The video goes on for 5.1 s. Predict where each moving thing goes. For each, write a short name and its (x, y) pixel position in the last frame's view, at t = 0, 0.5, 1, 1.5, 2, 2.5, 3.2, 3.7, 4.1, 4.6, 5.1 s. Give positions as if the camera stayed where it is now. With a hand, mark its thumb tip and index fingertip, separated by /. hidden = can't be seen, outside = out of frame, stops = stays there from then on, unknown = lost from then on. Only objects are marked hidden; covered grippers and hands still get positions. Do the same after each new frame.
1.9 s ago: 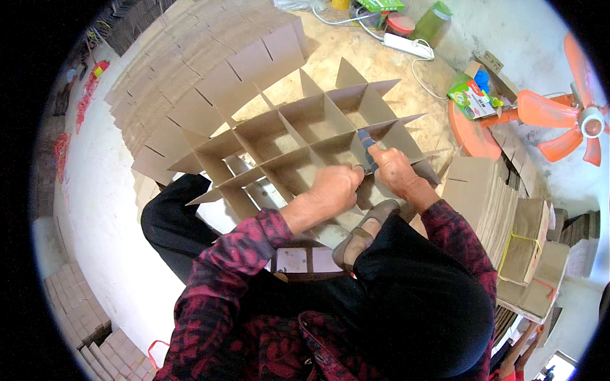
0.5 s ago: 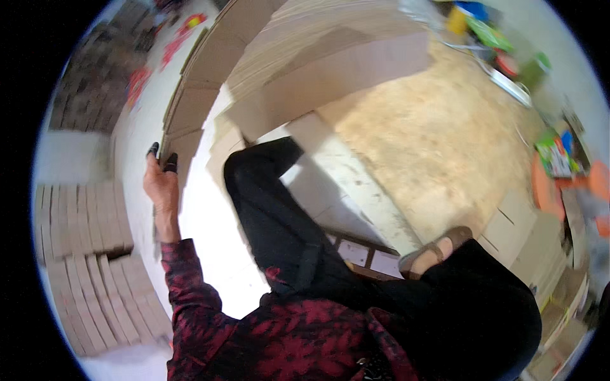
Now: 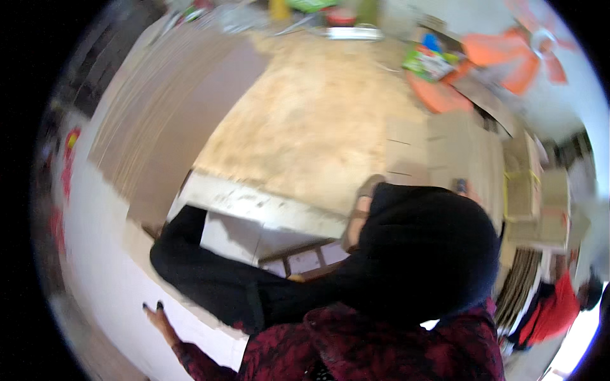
bunch of short slotted cardboard sheets: (407, 152) (435, 167) (424, 169) (413, 171) (475, 157) (461, 165) (462, 141) hidden hidden hidden hidden
large stack of long slotted cardboard strips: (172, 114) (172, 114) (172, 114) (172, 114) (172, 114) (172, 114) (172, 114) (172, 114) (172, 114) (167, 99) (153, 105)
left hand: (151, 288)/(138, 287) (279, 141)/(284, 133) (387, 190)/(385, 179) (381, 182)/(383, 178) (399, 180)/(402, 174) (312, 200)/(317, 193) (174, 222)/(163, 201) (124, 217)/(127, 216) (102, 205)/(107, 201) (100, 165)/(106, 160) (99, 164)/(104, 157)
right hand: (463, 200)/(469, 189) (416, 216)/(423, 210) (418, 222)/(423, 217) (418, 222)/(429, 214) (464, 219)/(469, 218) (468, 215)/(471, 214) (503, 176)/(508, 156) outside outside/(255, 8) (201, 5)/(204, 16) (196, 8)/(205, 18)

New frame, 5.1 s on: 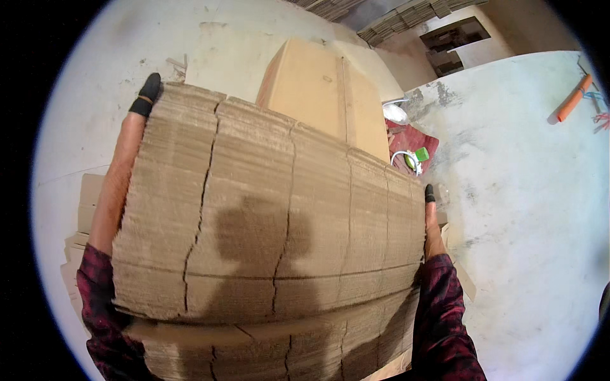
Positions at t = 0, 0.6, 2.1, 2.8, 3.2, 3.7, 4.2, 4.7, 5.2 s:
large stack of long slotted cardboard strips: (276, 233) (290, 298) (298, 342) (317, 341) (283, 331) (299, 369) (301, 311) stops
taped cardboard box: (326, 95) (326, 95) (335, 127) (362, 183) stops
left hand: (91, 161)/(118, 143) (82, 290)/(108, 264) (266, 132)/(243, 116) (280, 269)/(253, 264) (277, 246)/(267, 229) outside outside outside outside
right hand: (429, 193)/(407, 199) (434, 212)/(410, 210) (374, 158)/(365, 158) (401, 266)/(406, 246) (402, 242)/(407, 223) outside outside outside outside

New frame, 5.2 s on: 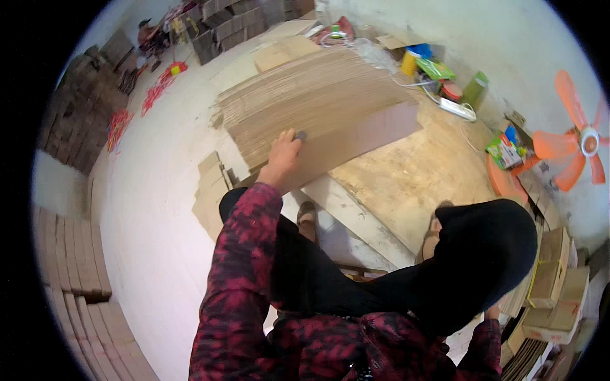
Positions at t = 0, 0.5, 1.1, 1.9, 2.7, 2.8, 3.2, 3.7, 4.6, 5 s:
short slotted cardboard sheet: hidden hidden hidden (477, 161) (473, 131) (468, 127) (468, 127) (472, 140) (463, 147) (468, 136)
long slotted cardboard strip: hidden hidden hidden (389, 130) (397, 148) (395, 148) (403, 174) (416, 195) (411, 196) (423, 191)
long slotted cardboard strip: hidden hidden hidden hidden hidden hidden hidden hidden (392, 140) (411, 161)
left hand: (297, 156)/(301, 143) (353, 139)/(353, 122) (345, 124)/(352, 113) (369, 130)/(373, 112) (406, 135)/(407, 135) (404, 138)/(405, 138) (431, 158)/(432, 157) (454, 181)/(457, 178) (395, 132)/(394, 129) (412, 161)/(417, 155)
right hand: (486, 287)/(504, 277) (490, 292)/(513, 274) (495, 288)/(512, 268) (491, 190)/(498, 170) (484, 183)/(494, 154) (483, 178)/(492, 146) (480, 176)/(489, 143) (481, 193)/(485, 166) (474, 174)/(477, 150) (481, 173)/(482, 146)

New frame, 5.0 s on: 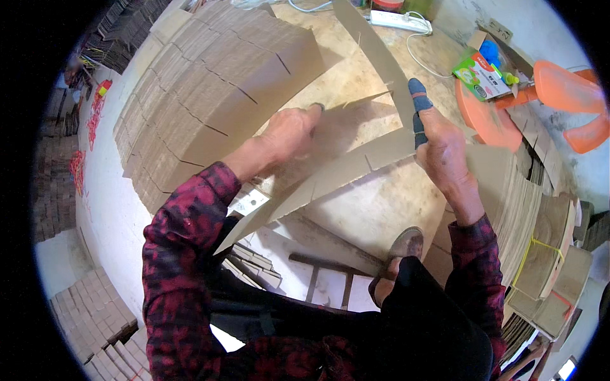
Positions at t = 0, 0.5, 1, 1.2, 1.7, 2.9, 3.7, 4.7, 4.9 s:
short slotted cardboard sheet: (386, 71) (437, 96) (438, 101) (436, 100) (408, 109) (382, 104) (374, 107) (437, 91) (437, 91)
long slotted cardboard strip: (319, 183) (347, 184) (352, 188) (354, 190) (349, 198) (326, 222) (336, 222) (366, 207) (376, 200)
long slotted cardboard strip: (300, 133) (343, 141) (339, 152) (345, 157) (338, 163) (305, 184) (330, 188) (353, 182) (353, 182)
long slotted cardboard strip: hidden hidden hidden hidden hidden (281, 123) (289, 124) (285, 137) (285, 137)
left hand: (303, 132)/(308, 120) (352, 130)/(355, 122) (354, 141)/(355, 132) (356, 148)/(358, 140) (357, 144)/(360, 137) (271, 126)/(276, 119) (321, 100)/(319, 97) (296, 268)/(296, 248) (299, 253)/(298, 242)
right hand: (423, 131)/(416, 86) (452, 145)/(458, 107) (458, 164)/(465, 123) (460, 163)/(460, 133) (443, 179)/(438, 138) (410, 144)/(407, 93) (401, 156)/(392, 115) (480, 225)/(491, 203) (468, 254)/(491, 237)

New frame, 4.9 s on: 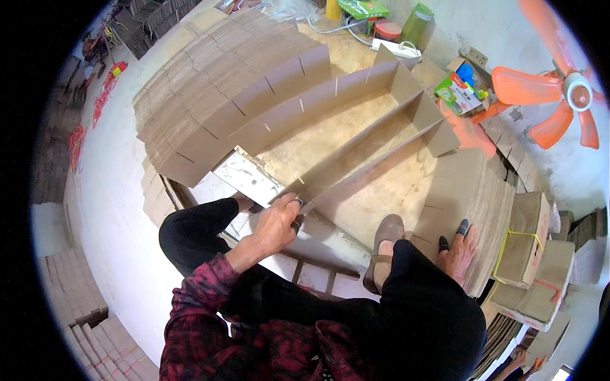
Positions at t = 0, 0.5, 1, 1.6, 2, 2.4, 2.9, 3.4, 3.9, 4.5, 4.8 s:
long slotted cardboard strip: (364, 175) (373, 201) (320, 230) (368, 198) (337, 189) stops
long slotted cardboard strip: (351, 150) (351, 150) (351, 150) (351, 150) (347, 142) (330, 149) (324, 151) stops
long slotted cardboard strip: (303, 107) (303, 107) (303, 107) (303, 107) (303, 107) (303, 107) (307, 107) (302, 110) (294, 118) (294, 123) (290, 129)
short slotted cardboard sheet: (448, 200) (488, 202) (336, 155) (303, 154) (308, 150) (300, 150) (292, 151) (286, 149) (280, 159) (281, 166) (285, 174)
left hand: (293, 221)/(294, 210) (304, 218)/(310, 211) (302, 222)/(305, 216) (306, 218)/(308, 214) (279, 188)/(279, 176) (267, 183)/(269, 179) (239, 139)/(239, 125) (250, 152)/(250, 146) (252, 154)/(250, 147) (250, 157)/(250, 151) (244, 155)/(245, 147)
right hand: (447, 242)/(467, 223) (485, 234)/(504, 219) (382, 188)/(384, 149) (348, 189)/(338, 149) (351, 192)/(343, 147) (344, 198)/(329, 167) (343, 199)/(332, 180) (341, 193)/(321, 152) (337, 202)/(316, 168) (323, 209)/(315, 193) (322, 199)/(312, 190)

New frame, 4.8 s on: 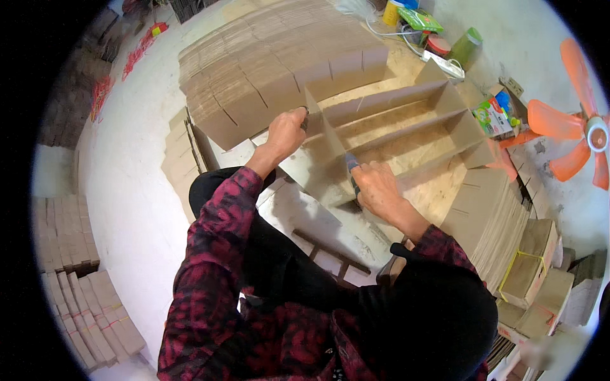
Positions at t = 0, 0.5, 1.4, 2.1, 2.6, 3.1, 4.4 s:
short slotted cardboard sheet: (457, 112) (462, 123) (421, 105) (422, 99) (443, 125) (445, 129) hidden
long slotted cardboard strip: (410, 176) (425, 183) (407, 207) (382, 206) (381, 204) (407, 200) (407, 206)
long slotted cardboard strip: (381, 141) (390, 139) (371, 161) (347, 169) (346, 173) (383, 158) (370, 164)
long slotted cardboard strip: (355, 110) (374, 114) (358, 142) (314, 145) (316, 145) (355, 132) (357, 134)
short slotted cardboard sheet: (335, 152) (342, 153) (319, 180) (311, 171) (310, 175) (314, 172) (296, 173)
short slotted cardboard sheet: hidden (470, 215) (476, 164) (380, 135) (370, 148) (360, 162) (334, 159)
left hand: (297, 126)/(299, 119) (382, 190)/(379, 182) (349, 205)/(353, 199) (354, 209)/(356, 201) (356, 216)/(359, 206) (355, 216)/(356, 202) (368, 206)/(373, 199)
right hand: (367, 183)/(360, 172) (471, 242)/(486, 231) (491, 222)/(502, 206) (431, 158)/(423, 126) (422, 171)/(408, 144) (395, 202)/(388, 187) (474, 195)/(483, 169)

